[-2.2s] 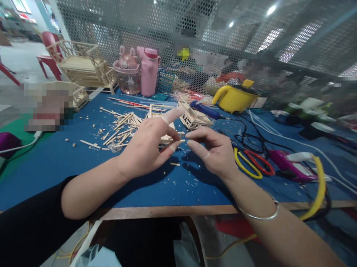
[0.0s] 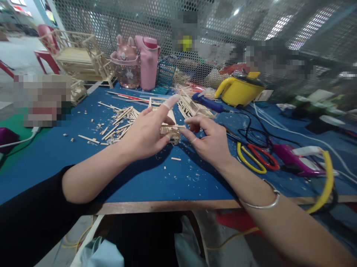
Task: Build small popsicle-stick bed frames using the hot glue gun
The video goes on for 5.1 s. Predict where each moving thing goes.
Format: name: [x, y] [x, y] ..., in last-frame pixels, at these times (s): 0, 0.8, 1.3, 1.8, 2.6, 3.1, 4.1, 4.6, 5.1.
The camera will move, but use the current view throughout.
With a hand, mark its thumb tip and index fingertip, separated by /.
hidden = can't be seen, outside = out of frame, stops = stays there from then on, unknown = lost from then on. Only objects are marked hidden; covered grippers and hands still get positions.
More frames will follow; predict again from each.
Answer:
small wooden stick bed frame: [169, 129] [163, 124] [163, 124] [167, 126] stops
blue hot glue gun: [208, 103] [208, 103] [200, 98] [227, 122] [207, 159] [208, 156] [210, 158] [211, 158] [212, 157]
left hand: [168, 133]/[180, 94] [148, 100]/[147, 72] [151, 96]/[152, 117] [163, 135]/[174, 102] [160, 134]/[172, 97] stops
right hand: [181, 130]/[184, 124] [241, 93]/[245, 74] [196, 105]/[198, 103] [219, 137]/[224, 115] [206, 167]/[200, 145] [205, 165]/[202, 142] [208, 166]/[205, 143] [209, 166]/[207, 143] [210, 165]/[209, 142]

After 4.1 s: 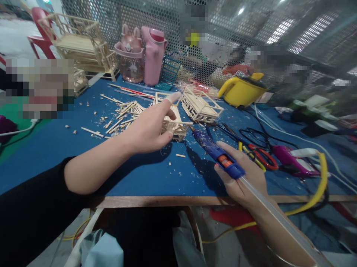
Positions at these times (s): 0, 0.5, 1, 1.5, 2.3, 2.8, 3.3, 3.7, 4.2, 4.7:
small wooden stick bed frame: [176, 122] [176, 123] [176, 123] [176, 123] [176, 123] [176, 123] [176, 123] [176, 123] [175, 123] [170, 117]
blue hot glue gun: [220, 155] [222, 155] [223, 155] [216, 157] [217, 155] [217, 155] [225, 156] [221, 156] [218, 157] [249, 98]
left hand: [168, 131]/[183, 93] [168, 131]/[185, 94] [167, 130]/[185, 93] [168, 131]/[185, 93] [168, 131]/[183, 94] [168, 130]/[184, 95] [168, 130]/[183, 95] [168, 131]/[185, 94] [167, 132]/[184, 96] [150, 85]/[155, 86]
right hand: [215, 163]/[213, 141] [215, 163]/[214, 141] [216, 163]/[216, 140] [212, 165]/[209, 144] [211, 164]/[210, 142] [211, 163]/[210, 142] [215, 164]/[216, 143] [214, 164]/[213, 143] [211, 164]/[210, 142] [237, 108]/[235, 98]

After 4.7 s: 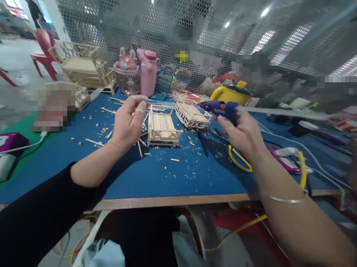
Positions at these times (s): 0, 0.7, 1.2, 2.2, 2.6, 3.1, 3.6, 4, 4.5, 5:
small wooden stick bed frame: [163, 127] [166, 125] [164, 119] [167, 126] [170, 122] [169, 119] [167, 134] [174, 132] [172, 140] [171, 141]
blue hot glue gun: [222, 111] [210, 106] stops
left hand: [144, 102]/[149, 102] [163, 136]/[152, 98] [152, 127]/[150, 120] [146, 114]/[143, 109] [142, 111]/[140, 107] [147, 112]/[145, 114] [149, 123]/[150, 122] [155, 121]/[161, 122] [154, 124]/[159, 126] [153, 125]/[151, 109]
right hand: [219, 116]/[218, 107] [215, 98]/[210, 83] [193, 123]/[184, 120] [193, 124]/[184, 132] [195, 118]/[191, 135] [175, 137]/[174, 149] [160, 154]/[168, 159] [172, 152]/[170, 155] [265, 93]/[247, 117] [205, 113]/[198, 121]

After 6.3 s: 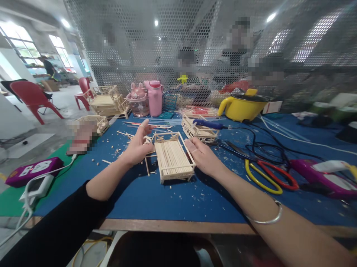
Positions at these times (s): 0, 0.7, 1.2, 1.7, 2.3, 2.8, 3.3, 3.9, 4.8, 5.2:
small wooden stick bed frame: [173, 157] [173, 158] [169, 156] [210, 145] [191, 160] [177, 165] stops
left hand: [152, 148]/[150, 121] [132, 122]/[134, 121] [132, 124]/[129, 140] [166, 166]/[171, 160] [157, 155]/[156, 148] [157, 143]/[158, 129] [159, 149]/[155, 127] [162, 148]/[157, 128] stops
right hand: [185, 140]/[185, 148] [181, 155]/[185, 141] [181, 172]/[179, 156] [232, 171]/[228, 153] [210, 180]/[213, 174] [190, 192]/[189, 169] [177, 141]/[166, 128] [176, 145]/[164, 131] [163, 143]/[155, 130] [159, 143]/[155, 130]

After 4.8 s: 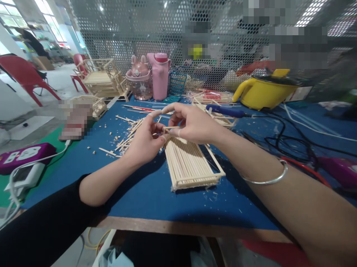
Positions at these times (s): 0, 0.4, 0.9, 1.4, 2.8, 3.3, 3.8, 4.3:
right hand: [170, 132]/[161, 115] [166, 131]/[161, 116] [171, 132]/[163, 115] [168, 133]/[161, 117] [168, 135]/[164, 119] [171, 136]/[164, 118] [170, 136]/[167, 118] [173, 132]/[169, 119]

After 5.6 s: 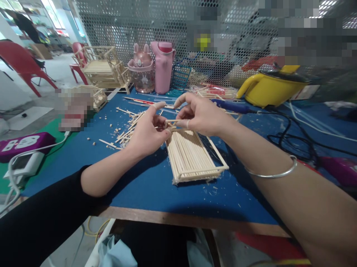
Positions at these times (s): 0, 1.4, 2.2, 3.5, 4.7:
right hand: [173, 126]/[175, 110] [175, 127]/[175, 112] [188, 122]/[172, 101] [179, 125]/[167, 96] [173, 122]/[169, 100]

